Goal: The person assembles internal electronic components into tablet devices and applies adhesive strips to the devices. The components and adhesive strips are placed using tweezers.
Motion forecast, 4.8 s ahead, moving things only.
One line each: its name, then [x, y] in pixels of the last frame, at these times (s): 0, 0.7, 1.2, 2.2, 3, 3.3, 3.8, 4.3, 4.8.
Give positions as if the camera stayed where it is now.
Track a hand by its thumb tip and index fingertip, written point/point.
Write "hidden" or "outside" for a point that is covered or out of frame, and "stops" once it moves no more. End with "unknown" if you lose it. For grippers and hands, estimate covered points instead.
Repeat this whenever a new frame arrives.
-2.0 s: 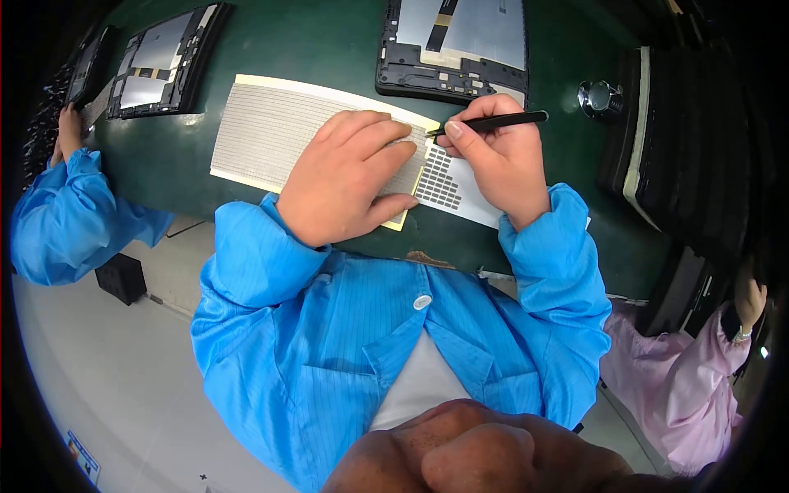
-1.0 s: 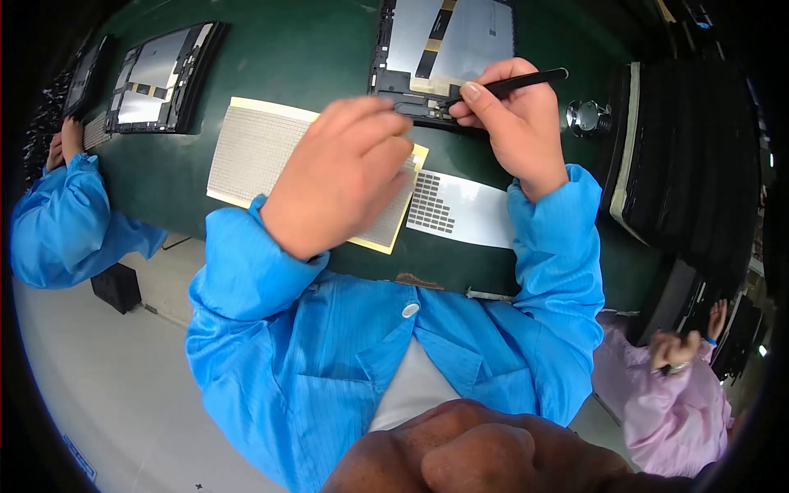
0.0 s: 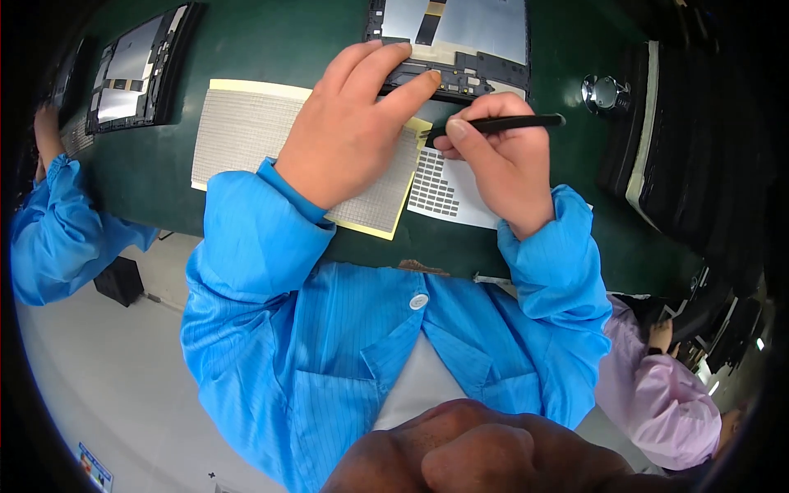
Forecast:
black tweezers: [496, 124] [549, 77] [544, 76] [514, 148] [553, 106] [537, 98] [581, 79] [590, 85] [574, 83]
open tablet with silver panel: [450, 31] [450, 31] [450, 31] [450, 31] [450, 31] [450, 31] [448, 13] outside [165, 97]
left hand: [393, 110]/[431, 80] [386, 114]/[428, 82] [387, 110]/[426, 79] [415, 159]/[428, 138] [420, 160]/[421, 137] [425, 143]/[426, 122] [397, 65]/[375, 26] [439, 23]/[415, 13] [148, 147]/[157, 121]
right hand: [451, 129]/[461, 119] [509, 76]/[516, 69] [501, 80]/[506, 71] [478, 150]/[489, 140] [510, 101]/[518, 94] [488, 94]/[499, 85] [552, 60]/[559, 59] [584, 71]/[581, 66] [563, 73]/[563, 68]

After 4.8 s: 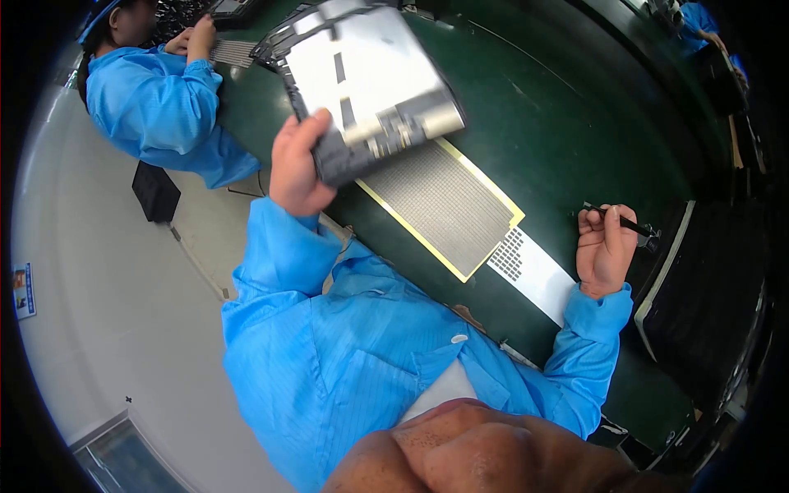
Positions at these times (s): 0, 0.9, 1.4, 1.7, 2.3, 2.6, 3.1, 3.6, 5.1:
black tweezers: [621, 221] [572, 273] [545, 309] [606, 315] [549, 287] [540, 294] [623, 423] hidden [606, 251]
open tablet with silver panel: [367, 89] [314, 36] stops
open tablet with silver panel: hidden hidden hidden hidden hidden hidden hidden [742, 337] [580, 140]
stack of open tablets: hidden hidden hidden hidden hidden hidden hidden [726, 337] [571, 153]
left hand: [323, 111]/[335, 98] [428, 153]/[429, 121] [481, 250]/[498, 241] [473, 248]/[490, 235] [488, 269]/[507, 260] [484, 279]/[516, 258] [495, 267]/[516, 251] [726, 349]/[722, 280] [530, 160]/[539, 123]
right hand: [616, 211]/[617, 208] [549, 261]/[557, 259] [534, 294]/[544, 287] [587, 315]/[605, 318] [526, 277]/[537, 271] [522, 280]/[531, 275] [630, 397]/[650, 390] [709, 417]/[710, 414] [587, 219]/[610, 220]

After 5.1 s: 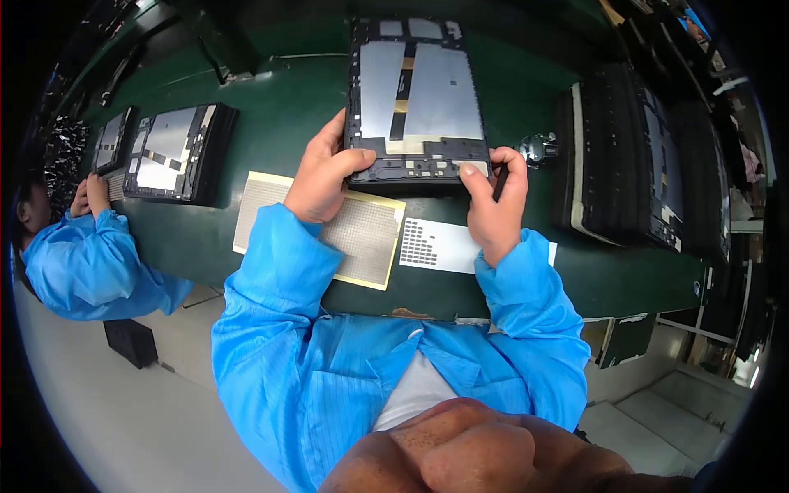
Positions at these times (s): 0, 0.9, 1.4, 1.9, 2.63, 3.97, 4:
black tweezers: [501, 181] [523, 230] [488, 238] [485, 230] [479, 134] [472, 137] [473, 137]
left hand: [370, 151]/[372, 112] [393, 247]/[399, 221] unknown
right hand: [462, 165]/[489, 151] [500, 223]/[485, 220] [460, 240]/[461, 232] [451, 237]/[462, 227] [440, 149]/[453, 141] [431, 156]/[443, 148] [430, 157]/[443, 148]

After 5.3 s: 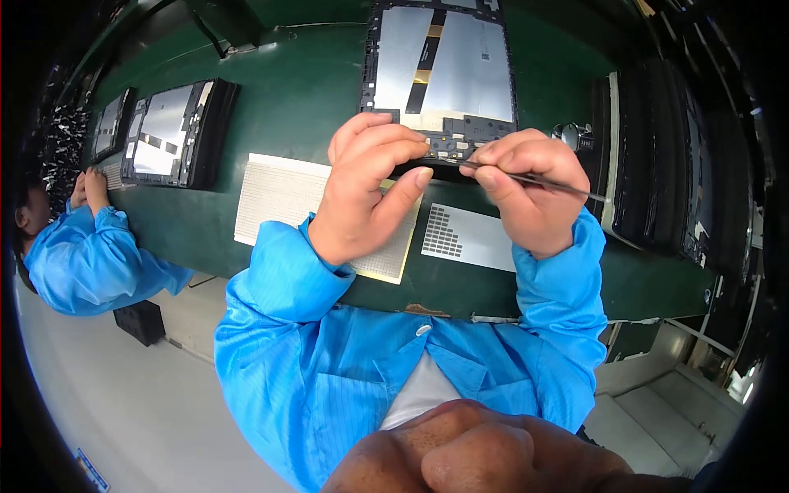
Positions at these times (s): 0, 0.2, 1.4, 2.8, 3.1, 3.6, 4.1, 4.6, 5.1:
black tweezers: [528, 179] [513, 187] [509, 174] [515, 176] [510, 170] stops
left hand: [422, 178]/[423, 155] [423, 175]/[425, 156] [410, 172]/[419, 163] [408, 173]/[419, 166] [408, 172]/[417, 164] [414, 174]/[420, 172] [415, 173]/[422, 171] [407, 169]/[413, 164] [408, 172]/[415, 164]
right hand: [473, 175]/[494, 164] [463, 186]/[485, 175] [456, 182]/[471, 162] [465, 192]/[478, 178] [465, 180]/[479, 160] [456, 180]/[466, 163] [453, 182]/[465, 169] [455, 179]/[471, 159] [454, 176]/[470, 160]

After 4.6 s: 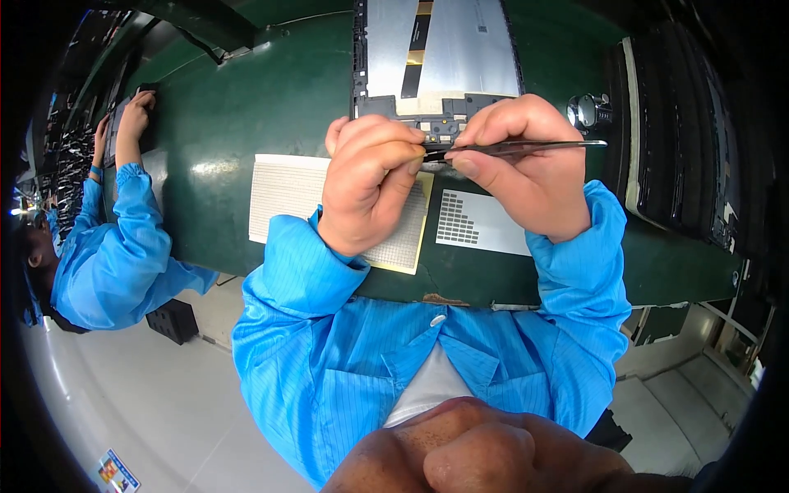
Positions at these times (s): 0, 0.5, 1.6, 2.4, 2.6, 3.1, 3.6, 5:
black tweezers: [515, 148] [515, 148] [544, 158] [542, 135] [580, 160] [533, 213] [525, 220] [527, 127]
left hand: [411, 158]/[415, 152] [413, 160]/[417, 152] [413, 162]/[422, 156] [389, 162]/[390, 161] [379, 202]/[377, 200] [430, 247]/[430, 242] [434, 237]/[448, 224] [421, 176]/[433, 145]
right hand: [458, 166]/[473, 143] [457, 163]/[472, 145] [471, 191]/[489, 168] [479, 144]/[497, 120] [528, 160]/[548, 137] [497, 216]/[508, 210] [489, 222]/[502, 216] [468, 133]/[483, 125]

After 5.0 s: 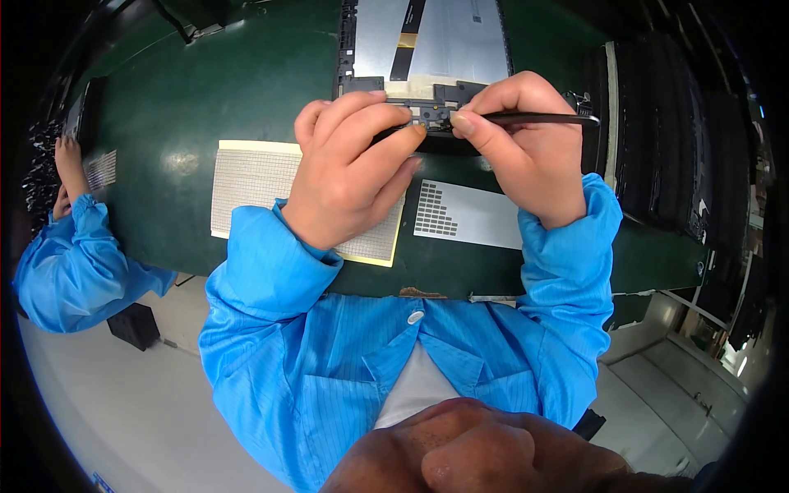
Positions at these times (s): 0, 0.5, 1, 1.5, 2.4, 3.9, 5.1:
black tweezers: [520, 118] [506, 187] [464, 186] [518, 112] [466, 185] [539, 114] [546, 177]
open tablet with silver panel: [424, 49] [424, 49] [424, 49] [424, 49] [424, 49] [424, 49] [203, 147]
left hand: [400, 164]/[418, 132] [369, 184]/[381, 168] [378, 218]/[382, 199] [392, 188]/[388, 174] [381, 153]/[415, 129] [388, 169]/[417, 126] [193, 231]/[189, 188]
right hand: [460, 121]/[474, 113] [472, 194]/[480, 177] [425, 197]/[433, 189] [467, 118]/[477, 106] [436, 193]/[445, 182] [486, 123]/[497, 115] [515, 188]/[527, 153]

